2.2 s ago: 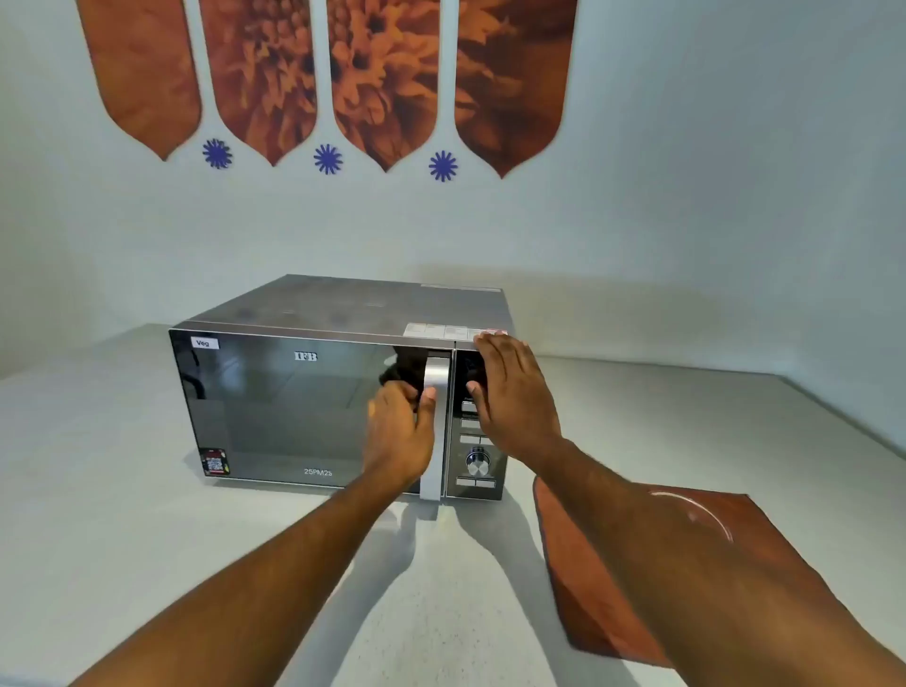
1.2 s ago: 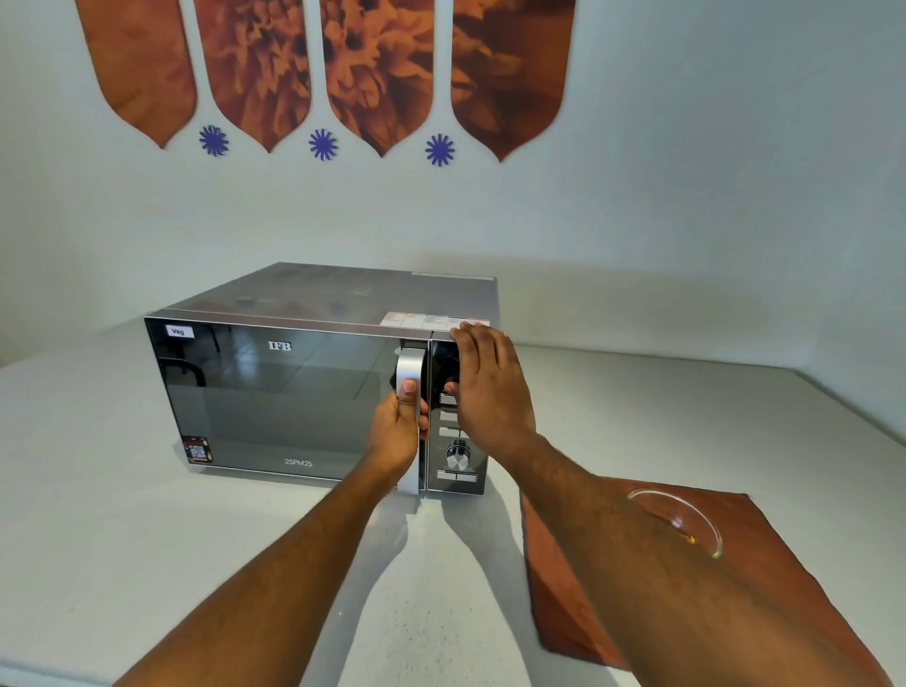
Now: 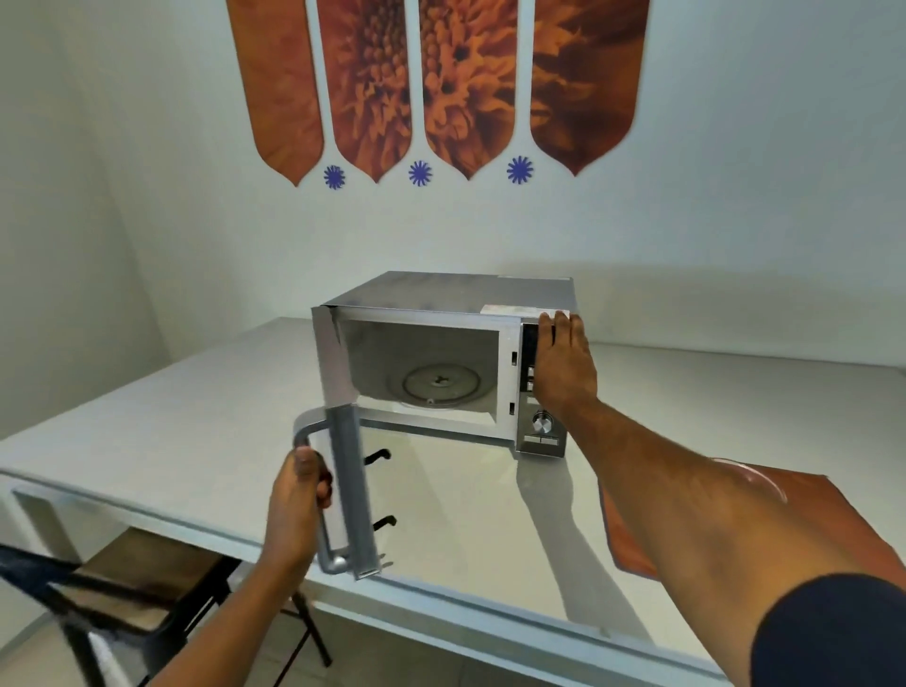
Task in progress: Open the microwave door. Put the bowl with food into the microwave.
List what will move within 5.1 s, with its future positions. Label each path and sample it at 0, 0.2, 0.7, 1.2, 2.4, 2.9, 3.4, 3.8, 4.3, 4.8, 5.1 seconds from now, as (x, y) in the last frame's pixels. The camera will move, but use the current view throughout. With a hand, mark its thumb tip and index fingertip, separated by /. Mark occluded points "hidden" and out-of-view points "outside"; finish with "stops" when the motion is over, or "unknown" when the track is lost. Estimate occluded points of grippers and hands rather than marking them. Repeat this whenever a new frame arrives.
microwave door: (344, 432) (309, 435) (277, 429) (241, 431) (248, 430) stops
glass bowl with food: (746, 484) (746, 484) (746, 484) (746, 484) (746, 484) (731, 498) (733, 502) (721, 499) (629, 482) (462, 429) (435, 398)
left hand: (304, 447)/(325, 480) (237, 464)/(257, 468) (202, 448)/(128, 411) (115, 458)/(48, 436) (598, 454)/(553, 422) (700, 467)/(678, 452) (700, 466)/(713, 468) (683, 460)/(698, 462) (590, 446)/(609, 445) (428, 402)/(447, 398) (405, 378)/(410, 378)
right hand: (541, 376)/(552, 312) (540, 379)/(553, 313) (529, 383)/(550, 316) (530, 377)/(551, 317) (683, 451)/(712, 411) (763, 474)/(781, 469) (766, 482)/(741, 474) (756, 480)/(733, 466) (654, 455)/(632, 446) (485, 405)/(471, 398) (457, 380)/(448, 374)

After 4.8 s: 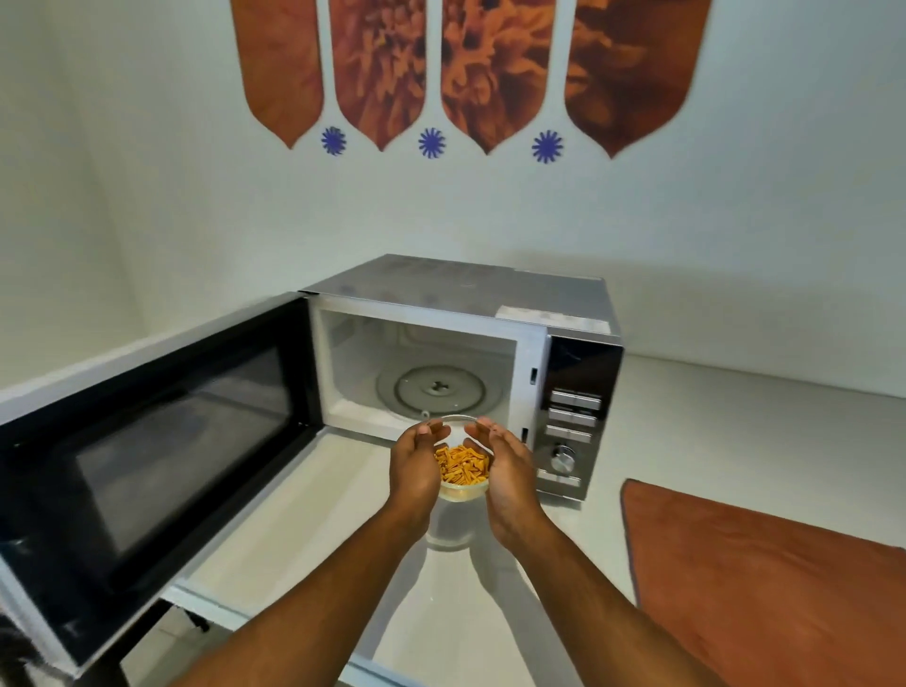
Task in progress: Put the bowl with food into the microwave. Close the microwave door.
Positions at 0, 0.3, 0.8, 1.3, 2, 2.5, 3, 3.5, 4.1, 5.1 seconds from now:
microwave door: (170, 460) (170, 460) (170, 460) (170, 460) (170, 460) (170, 460) (170, 460) (170, 460) (199, 439) (337, 447)
glass bowl with food: (462, 462) (428, 412) (434, 376) stops
left hand: (421, 425)/(445, 421) (396, 388)/(402, 387) (406, 371)/(413, 373) (410, 355)/(419, 356) (409, 358)/(423, 365) (404, 371)/(414, 369) (397, 377)/(384, 364) (292, 429)/(260, 401) (19, 405)/outside (343, 418)/(343, 454)
right hand: (493, 433)/(476, 422) (459, 394)/(449, 385) (461, 364)/(449, 362) (461, 361)/(453, 360) (462, 364)/(455, 365) (459, 371)/(453, 367) (463, 385)/(470, 372) (525, 389)/(535, 350) (551, 399)/(565, 332) (548, 410)/(570, 334)

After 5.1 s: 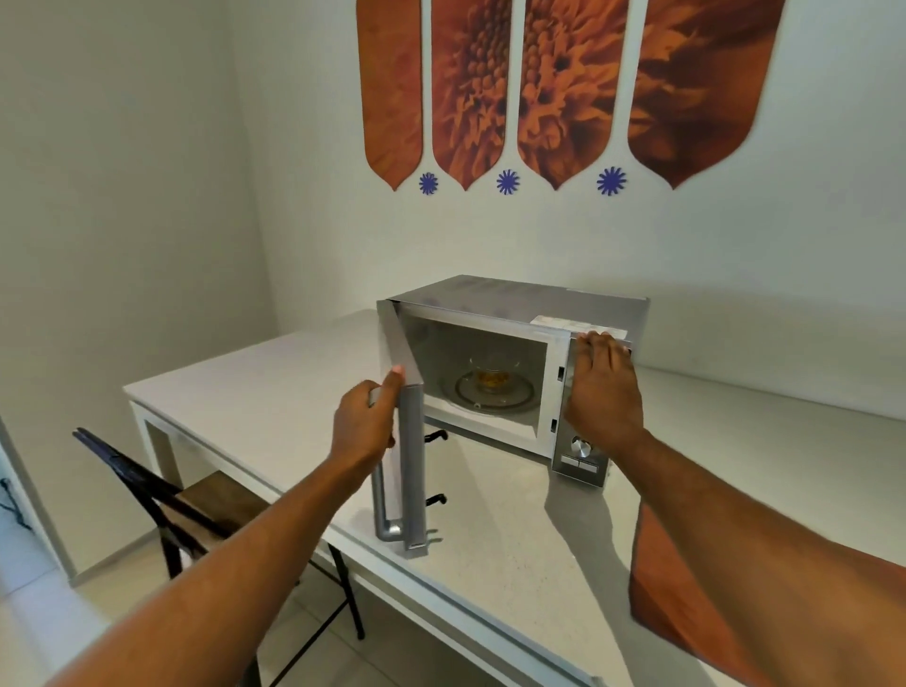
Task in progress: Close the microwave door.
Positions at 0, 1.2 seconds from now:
microwave door: (403, 418) (460, 384)
left hand: (397, 369)/(398, 399) (539, 341)/(558, 380)
right hand: (564, 398)/(585, 336) (569, 377)/(585, 334)

